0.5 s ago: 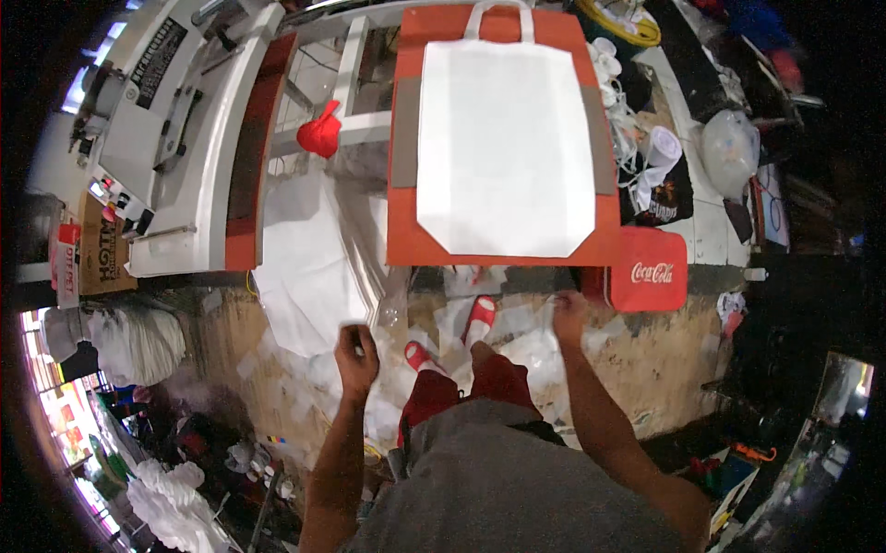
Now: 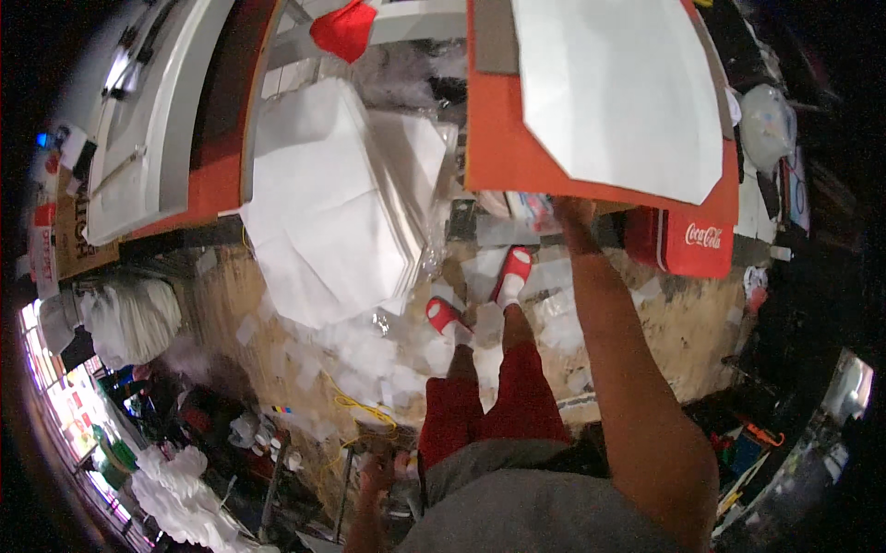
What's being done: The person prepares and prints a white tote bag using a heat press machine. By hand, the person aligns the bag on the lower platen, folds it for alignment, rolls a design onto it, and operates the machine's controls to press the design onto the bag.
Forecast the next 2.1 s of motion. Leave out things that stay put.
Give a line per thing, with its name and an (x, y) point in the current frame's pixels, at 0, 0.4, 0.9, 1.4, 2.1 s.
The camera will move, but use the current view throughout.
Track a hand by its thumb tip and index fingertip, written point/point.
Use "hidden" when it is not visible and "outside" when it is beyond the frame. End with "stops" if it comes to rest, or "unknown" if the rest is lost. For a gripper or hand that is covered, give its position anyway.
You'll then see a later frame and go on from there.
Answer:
DepED logo transfer sheet: (526, 209) (547, 211) (644, 156) (616, 37) (620, 35)
left hand: (393, 456)/(386, 451) (403, 423)/(396, 408) (559, 161)/(551, 133) (541, 18)/outside (568, 75)/(549, 27)
right hand: (555, 182)/(569, 175) (585, 209)/(592, 203) (729, 150)/(726, 142) (676, 98)/(687, 72) (670, 104)/(678, 78)

